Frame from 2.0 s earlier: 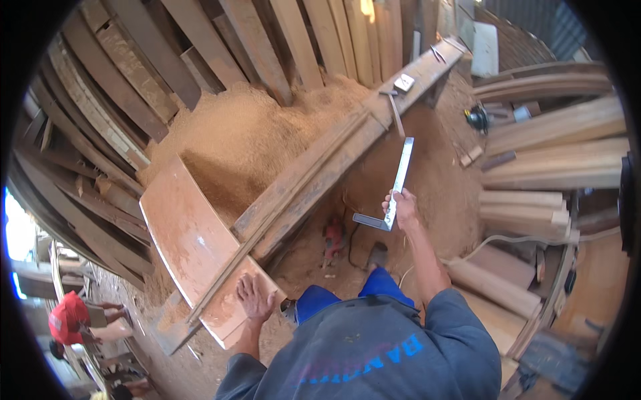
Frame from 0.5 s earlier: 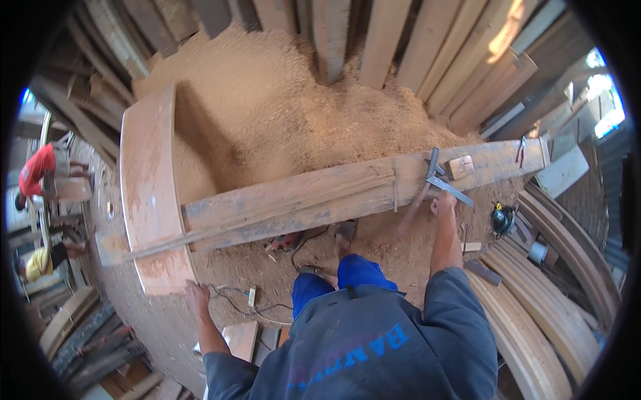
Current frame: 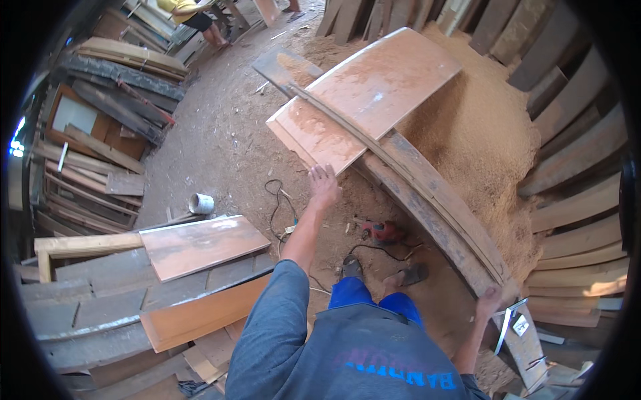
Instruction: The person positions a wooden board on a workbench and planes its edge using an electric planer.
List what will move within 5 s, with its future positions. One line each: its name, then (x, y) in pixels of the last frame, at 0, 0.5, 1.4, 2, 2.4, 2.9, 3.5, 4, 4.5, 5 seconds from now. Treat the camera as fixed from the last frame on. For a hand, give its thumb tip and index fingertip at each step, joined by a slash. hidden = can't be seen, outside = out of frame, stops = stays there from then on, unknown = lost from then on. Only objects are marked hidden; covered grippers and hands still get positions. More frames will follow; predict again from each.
red electric planer: (385, 232) (385, 232) (373, 230) (323, 246) (302, 216) (318, 195) (269, 165) (261, 149) (266, 164) (308, 183)
black power cord: (274, 210) (274, 210) (274, 210) (274, 210) (274, 210) (274, 210) (252, 222) (196, 201) (264, 204) (264, 204)
left hand: (341, 188)/(325, 165) (352, 308)/(348, 296) (344, 301)/(332, 294) (330, 274)/(324, 272) (316, 242)/(309, 236) (335, 218)/(323, 213) (314, 219)/(331, 209) (227, 240)/(236, 246) (278, 275)/(270, 279) (334, 221)/(321, 212)
right hand: (491, 289)/(491, 289) (401, 267)/(405, 267) (387, 248)/(386, 236) (338, 259)/(334, 246) (310, 229)/(315, 228) (333, 211)/(339, 213) (314, 179)/(320, 187) (304, 147)/(307, 156) (304, 180)/(310, 186) (328, 200)/(333, 202)

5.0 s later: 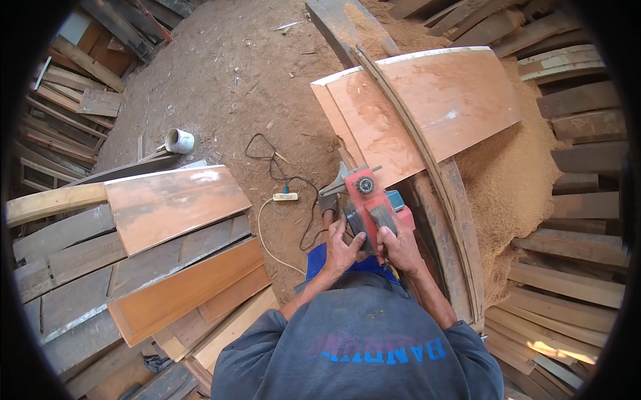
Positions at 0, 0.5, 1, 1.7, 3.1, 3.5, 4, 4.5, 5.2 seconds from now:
red electric planer: (373, 208) (369, 206) (375, 175) (379, 139) (370, 214) (369, 209) (375, 215) (361, 190) (343, 149)
black power cord: (311, 210) (310, 224) (259, 221) (203, 255) (269, 207) (287, 216) (287, 207) stops
left hand: (363, 235)/(347, 215) (340, 235)/(353, 244) (218, 213)/(230, 208) (171, 266)/(178, 268) (344, 232)/(341, 229) (369, 244)/(375, 255) (364, 243)/(346, 223) (359, 212)/(340, 196) (332, 161)/(329, 159)
right hand: (380, 227)/(376, 222) (376, 225)/(374, 217) (391, 197)/(392, 187) (386, 156)/(389, 145) (376, 227)/(375, 227) (375, 220)/(374, 221) (380, 232)/(377, 226) (364, 207)/(365, 204) (336, 156)/(344, 158)

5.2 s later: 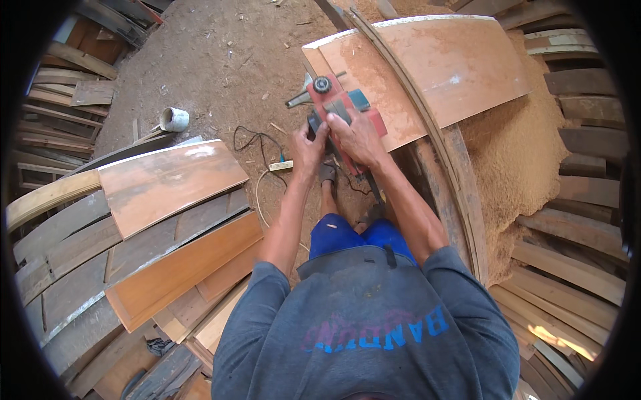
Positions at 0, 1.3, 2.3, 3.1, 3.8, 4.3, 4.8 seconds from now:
red electric planer: (338, 113) (341, 124) (332, 101) (347, 134) (301, 50) (270, 117) (311, 144)
left hand: (326, 126)/(323, 125) (337, 142)/(325, 133) (319, 120)/(318, 116) (342, 156)/(332, 144) (290, 65)/(291, 67) (258, 134)/(263, 139) (307, 167)/(294, 155)
right hand: (330, 119)/(339, 122) (336, 138)/(348, 144) (329, 115)/(336, 116) (345, 152)/(356, 159) (284, 50)/(300, 58) (257, 124)/(273, 121) (307, 163)/(323, 166)

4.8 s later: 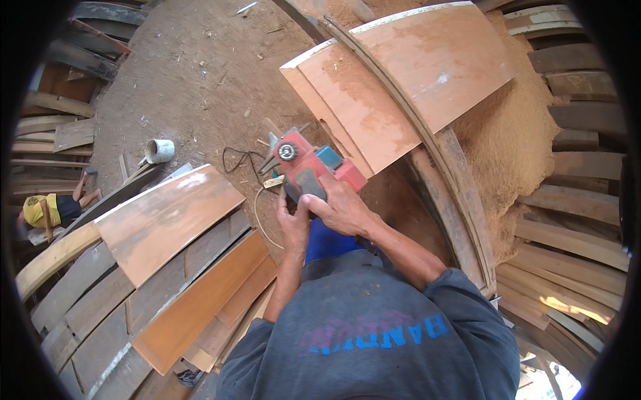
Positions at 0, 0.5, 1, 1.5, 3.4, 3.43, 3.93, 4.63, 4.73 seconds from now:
red electric planer: (306, 172) (384, 221) (359, 184) (306, 114) (347, 227) (348, 230) (327, 216) (418, 224) (428, 233)
left hand: (306, 195)/(290, 183) (365, 222)/(341, 205) (352, 200)/(336, 184) (320, 152)/(309, 141) (321, 214)/(307, 200) (322, 217)/(308, 203) (297, 131)/(276, 108) (317, 61)/(303, 48) (315, 61)/(302, 49)
right hand: (306, 198)/(322, 193) (375, 229)/(378, 218) (355, 204)/(365, 199) (317, 150)/(331, 149) (323, 220)/(333, 213) (325, 223)/(335, 215) (324, 219)/(334, 198) (388, 223)/(396, 218) (397, 230)/(405, 225)

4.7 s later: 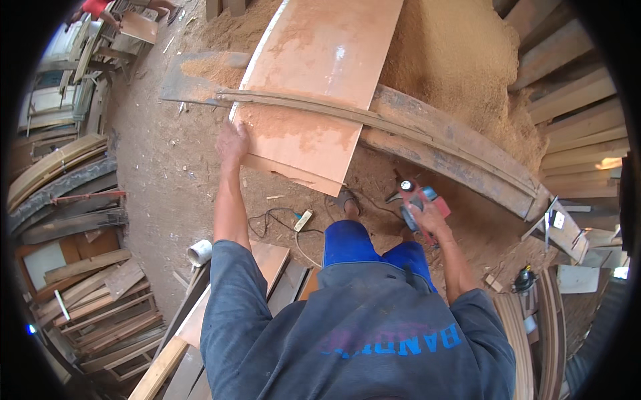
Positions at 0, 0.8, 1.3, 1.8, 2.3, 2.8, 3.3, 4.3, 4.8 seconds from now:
red electric planer: (419, 205) (465, 230) (463, 227) stops
wide wooden board with white edge: (316, 80) (316, 80) (316, 80) (316, 80) (316, 80) (316, 80) (316, 80) (316, 80) (320, 63)
left hand: (243, 124)/(229, 122) (275, 144)/(250, 146) (264, 146)/(241, 147) (246, 148)/(232, 147) (276, 141)/(255, 143) (277, 141)/(254, 142) (278, 142)/(255, 142) (257, 139)/(236, 133) (252, 137)/(234, 142)
right hand: (410, 207)/(418, 196) (464, 228)/(467, 227) (464, 230)/(466, 228) (445, 233)/(447, 228) (532, 223)/(541, 221) (521, 211)/(525, 211) (499, 175)/(511, 168) (356, 175)/(359, 180) (360, 166)/(358, 170)

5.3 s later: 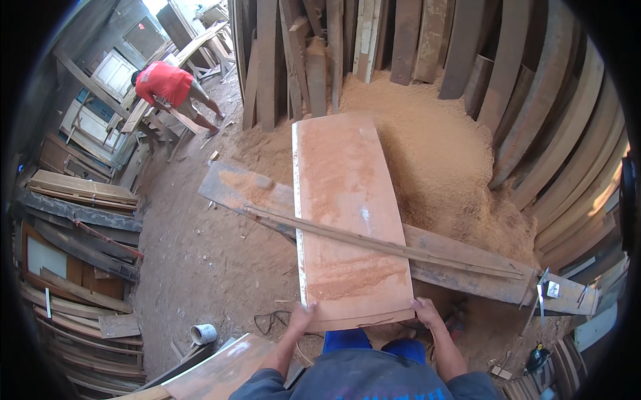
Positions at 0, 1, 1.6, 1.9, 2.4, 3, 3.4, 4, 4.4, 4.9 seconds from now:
wide wooden board with white edge: (348, 220) (372, 240) (382, 248) (388, 262) (364, 254) (379, 251) (376, 244) (379, 247) stops
long thin wooden strips: (386, 247) (385, 250) (385, 250) (384, 256) (379, 248) (399, 255) (399, 255) (394, 265) (406, 265) (408, 267)
left hand: (313, 298)/(300, 302) (354, 275)/(355, 276) (356, 266)/(356, 265) (351, 284)/(354, 281) (296, 257)/(297, 253) (314, 263)/(320, 262) (312, 258)/(319, 259) (309, 260)/(316, 262) (303, 261)/(312, 260) (302, 259)/(305, 268)
right hand: (410, 301)/(409, 304) (447, 314)/(442, 312) (462, 321)/(460, 317) (486, 319)/(484, 318) (471, 299)/(473, 294) (458, 305)/(450, 311) (465, 265)/(475, 261) (486, 261)/(487, 265) (489, 253)/(491, 256) (488, 255)/(489, 256)

